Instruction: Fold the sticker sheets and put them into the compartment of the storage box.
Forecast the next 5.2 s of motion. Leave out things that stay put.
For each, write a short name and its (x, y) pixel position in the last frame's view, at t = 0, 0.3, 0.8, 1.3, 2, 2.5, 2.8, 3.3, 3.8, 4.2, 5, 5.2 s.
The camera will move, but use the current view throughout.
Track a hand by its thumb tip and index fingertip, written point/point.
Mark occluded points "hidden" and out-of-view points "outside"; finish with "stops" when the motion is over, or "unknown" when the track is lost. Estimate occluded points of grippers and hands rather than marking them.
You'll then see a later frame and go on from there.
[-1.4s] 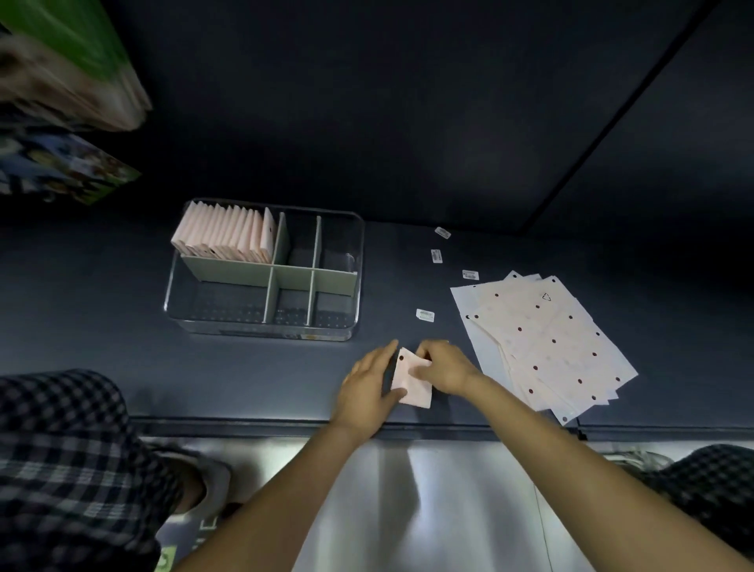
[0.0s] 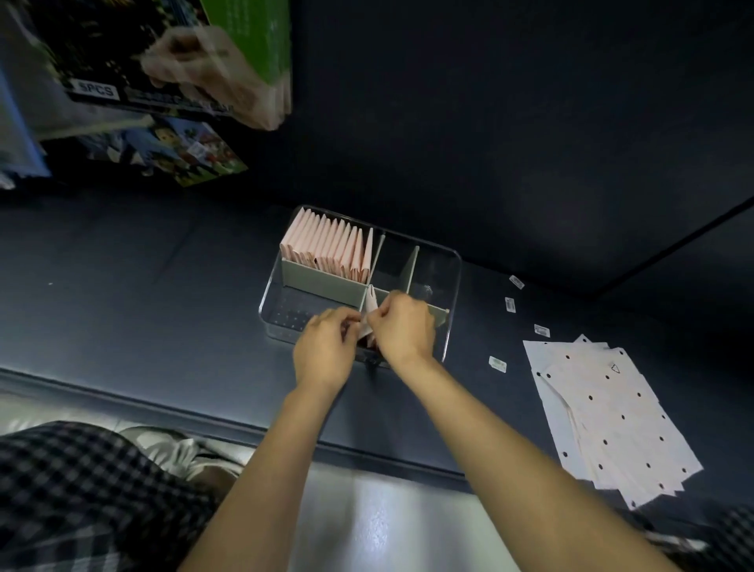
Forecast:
pink dotted sticker sheet: (370, 313) (364, 305) (371, 324) (381, 324) stops
pink dotted sticker sheet: (621, 425) (621, 425) (621, 425) (621, 416) (534, 442) (505, 438) (498, 435) (501, 426) (505, 425) (501, 429) stops
left hand: (352, 322)/(357, 314) (352, 321)/(361, 307) (358, 332)/(362, 321) (471, 443)/(481, 422) (492, 465)/(486, 474) (462, 438)/(455, 428) (460, 424)/(451, 422) (489, 462)/(491, 432) (497, 514)/(495, 447) (497, 506)/(499, 445) (467, 438)/(466, 440) (458, 427)/(457, 410)
right hand: (385, 312)/(383, 315) (366, 321)/(358, 326) (524, 395)/(518, 379) (613, 440)/(609, 441) (516, 479)/(514, 461) (546, 451)/(538, 422) (556, 480)/(530, 424) (529, 417)/(538, 422) (497, 500)/(497, 447) (536, 484)/(540, 468) (532, 488)/(532, 456) (531, 444)/(534, 435)

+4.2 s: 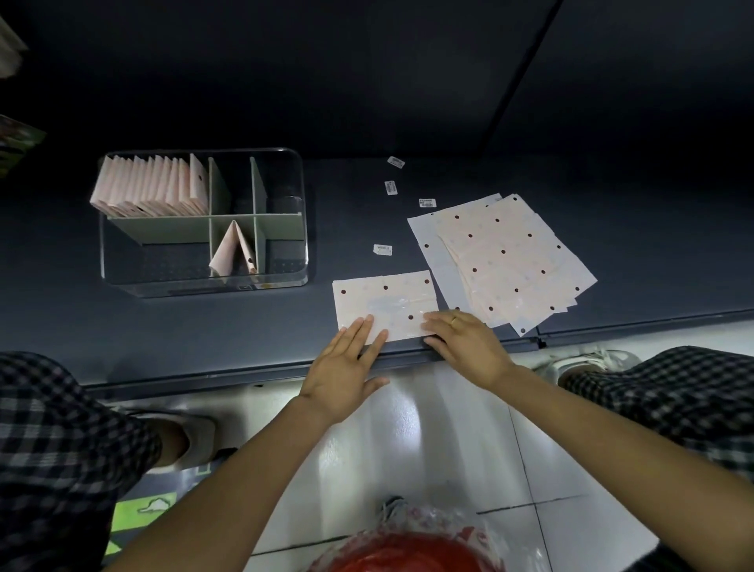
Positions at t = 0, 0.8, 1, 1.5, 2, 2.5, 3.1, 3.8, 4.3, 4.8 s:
pink dotted sticker sheet: (386, 307) (383, 311) (385, 311) (381, 310) (380, 310) (379, 319) (380, 332) (378, 313) (376, 312) (372, 313)
left hand: (390, 372)/(385, 321) (351, 325)/(355, 327) (344, 318)/(343, 305) (391, 357)/(373, 306) (391, 359)/(372, 306) (379, 354)/(369, 319) (359, 367)/(371, 350) (360, 324)/(355, 333) (361, 336)/(363, 317) (377, 350)/(369, 306)
right hand: (431, 343)/(431, 329) (418, 346)/(416, 320) (421, 311)/(425, 302) (421, 306)/(434, 291) (406, 333)/(411, 293) (412, 324)/(420, 327) (410, 367)/(389, 335) (383, 311)/(408, 324) (376, 307)/(398, 319) (375, 313)/(373, 290)

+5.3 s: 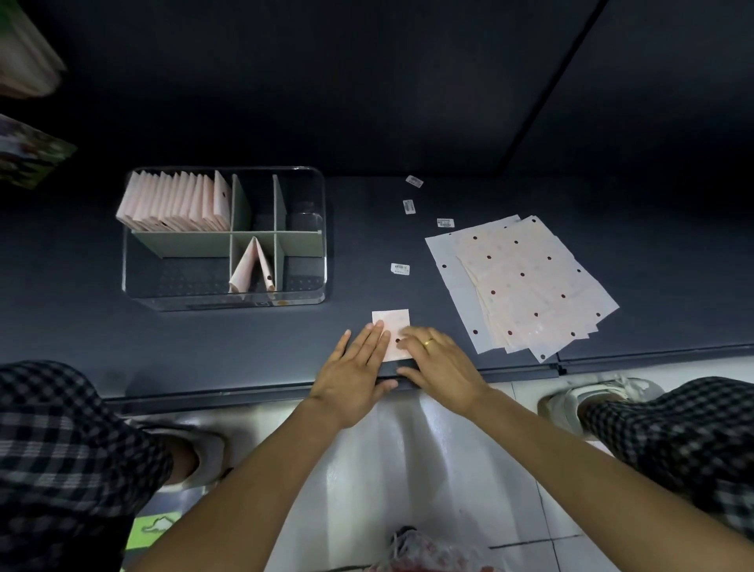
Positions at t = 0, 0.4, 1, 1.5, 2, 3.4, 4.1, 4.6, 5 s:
pink dotted sticker sheet: (251, 265) (251, 265) (251, 265) (247, 258) (237, 254) (240, 267) stops
pink dotted sticker sheet: (392, 333) (387, 324) (318, 261) (276, 248) (250, 258) (258, 265) stops
pink dotted sticker sheet: (535, 287) (535, 287) (535, 287) (535, 287) (535, 287) (528, 283) (413, 340) (398, 336) (393, 332)
left hand: (395, 373)/(385, 324) (383, 348)/(380, 324) (324, 292)/(315, 286) (252, 274)/(249, 271) (229, 275)/(236, 269) (390, 363)/(391, 335) (370, 364)/(389, 358) (354, 342)/(355, 350) (384, 381)/(382, 364)
right hand: (401, 371)/(402, 344) (406, 334)/(405, 333) (322, 270)/(317, 294) (291, 237)/(292, 244) (256, 255)/(260, 264) (514, 322)/(515, 327) (454, 307)/(435, 321) (449, 333)/(434, 326) (419, 312)/(446, 318)

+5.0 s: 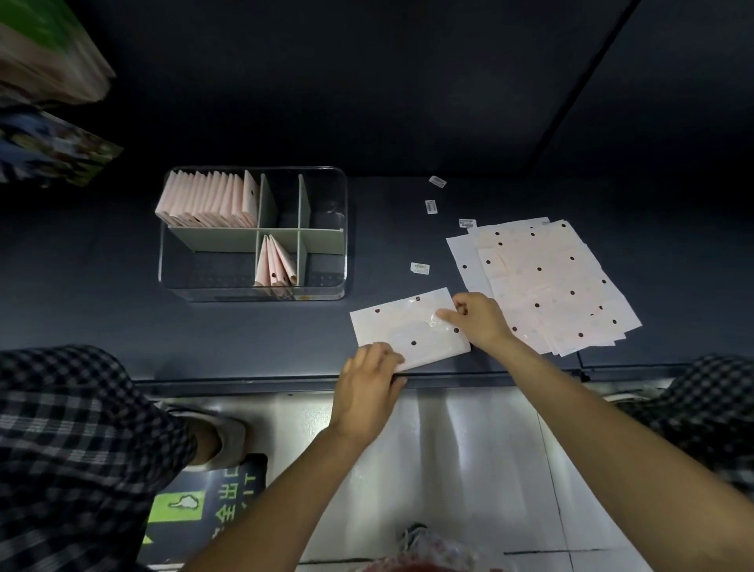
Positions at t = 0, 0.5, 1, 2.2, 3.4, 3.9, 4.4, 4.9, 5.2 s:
left hand: (399, 379)/(398, 361) (399, 381)/(396, 366) (379, 353)/(382, 350) (415, 363)/(397, 308) (408, 408)/(404, 358) (411, 372)/(412, 359) (399, 336)/(397, 341) (426, 357)/(419, 311) (424, 368)/(411, 315)
right hand: (437, 312)/(464, 318) (443, 363)/(442, 354) (440, 369)/(438, 352) (457, 295)/(461, 312) (433, 377)/(447, 382) (442, 377)/(423, 345) (426, 321)/(438, 339) (420, 317)/(437, 334) (428, 318)/(435, 321)

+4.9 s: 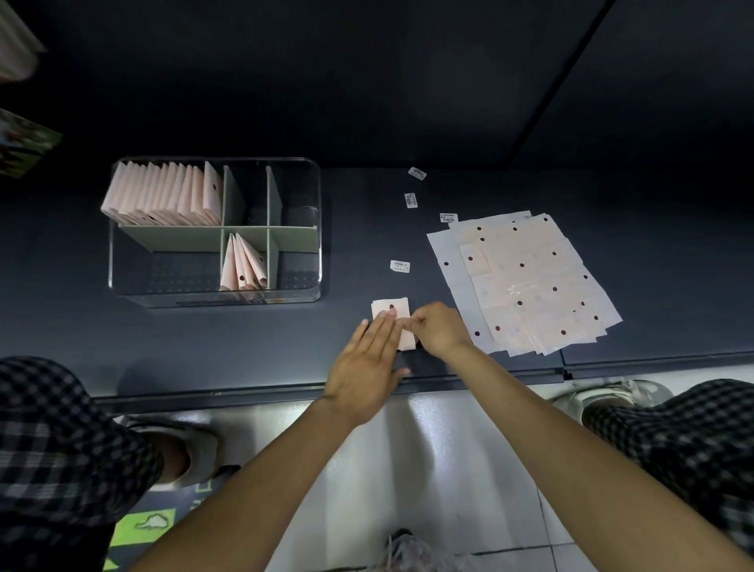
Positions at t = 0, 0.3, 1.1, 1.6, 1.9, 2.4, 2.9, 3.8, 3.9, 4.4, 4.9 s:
pink dotted sticker sheet: (231, 263) (231, 263) (231, 263) (231, 263) (231, 263) (227, 253) (224, 248) (230, 262) stops
pink dotted sticker sheet: (250, 262) (250, 262) (250, 262) (250, 262) (250, 262) (240, 253) (234, 250) (242, 262) stops
pink dotted sticker sheet: (394, 321) (393, 323) (388, 323) (353, 276) (301, 261) (253, 251) (245, 254) (257, 261) stops
pink dotted sticker sheet: (537, 283) (537, 283) (537, 283) (537, 283) (537, 283) (537, 283) (537, 283) (528, 286) (527, 287) (438, 315) (401, 325)
left hand: (408, 361)/(399, 312) (406, 372)/(391, 316) (391, 360)/(391, 314) (343, 296)/(336, 302) (319, 291)/(307, 286) (235, 277)/(238, 280) (235, 275)/(240, 264) (375, 366)/(380, 331) (377, 364)/(381, 332) (408, 374)/(414, 335) (361, 340)/(365, 339)
right hand: (401, 318)/(419, 336) (409, 319)/(416, 322) (414, 344)/(413, 348) (362, 264)/(367, 281) (326, 267)/(319, 289) (265, 241)/(272, 267) (256, 267)/(257, 287) (538, 325)/(535, 326) (533, 319)/(529, 322) (407, 359)/(406, 359) (451, 325)/(449, 312)

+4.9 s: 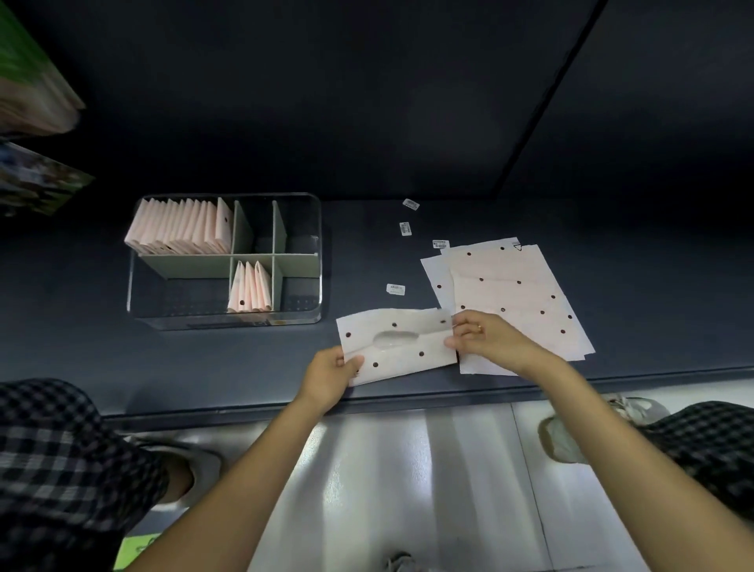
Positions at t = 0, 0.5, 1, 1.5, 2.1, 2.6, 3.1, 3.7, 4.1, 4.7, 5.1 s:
pink dotted sticker sheet: (397, 344) (394, 344) (393, 344) (394, 345) (392, 344) (385, 359) (386, 348) (386, 345) (384, 345) (384, 355) (389, 379)
left hand: (359, 359)/(363, 358) (388, 401)/(393, 378) (391, 415)/(386, 366) (358, 409)/(355, 362) (362, 402)/(354, 376) (361, 377)/(366, 375) (339, 344)/(340, 330) (385, 392)/(367, 338) (386, 391)/(365, 337) (384, 387)/(367, 339) (368, 426)/(379, 389)
right hand: (443, 343)/(441, 331) (441, 334)/(452, 346) (442, 333)/(444, 331) (446, 398)/(442, 374) (439, 386)/(432, 386) (406, 400)/(407, 376) (425, 347)/(441, 356) (428, 337)/(438, 330) (393, 363)/(398, 328) (417, 352)/(424, 358) (424, 383)/(423, 389)

